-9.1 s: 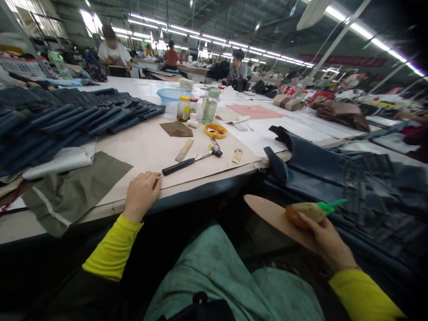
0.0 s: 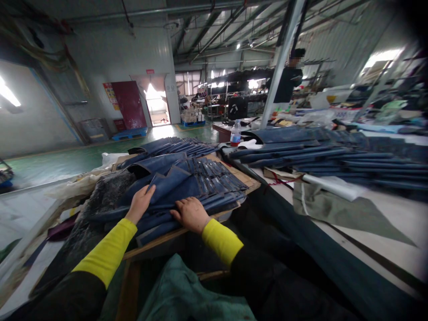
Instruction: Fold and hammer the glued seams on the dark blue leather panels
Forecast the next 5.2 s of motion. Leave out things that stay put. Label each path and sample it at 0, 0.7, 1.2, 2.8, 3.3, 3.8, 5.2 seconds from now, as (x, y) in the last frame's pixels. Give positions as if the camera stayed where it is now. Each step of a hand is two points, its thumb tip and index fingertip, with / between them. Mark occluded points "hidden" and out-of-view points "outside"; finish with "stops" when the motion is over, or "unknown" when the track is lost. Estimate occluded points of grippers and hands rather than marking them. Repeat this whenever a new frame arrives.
stack of folded dark blue leather panels: (175, 189) (174, 192) (174, 192) (148, 211) (49, 230) (80, 233) (83, 244)
flat dark blue leather panels with black stripe: hidden hidden hidden (215, 192) (215, 192) (215, 192) (174, 144)
left hand: (155, 186)/(156, 188) (171, 205)/(169, 201) (167, 247)/(173, 239) unknown
right hand: (169, 212)/(178, 209) (178, 221)/(176, 208) (195, 207)/(180, 193) (151, 232)/(150, 233) (86, 238)/(87, 236) (92, 255)/(90, 254) (204, 195)/(199, 174)

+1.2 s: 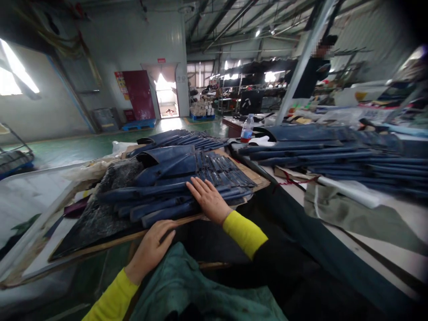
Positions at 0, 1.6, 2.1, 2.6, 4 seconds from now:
stack of folded dark blue leather panels: (179, 185) (157, 198) (67, 206) (93, 212) (97, 221)
flat dark blue leather panels with black stripe: hidden (224, 185) (224, 185) (224, 185) (186, 132)
right hand: (201, 199)/(187, 184) (158, 217)/(157, 218) (98, 216)/(100, 215) (103, 233)/(102, 232) (214, 185)/(209, 165)

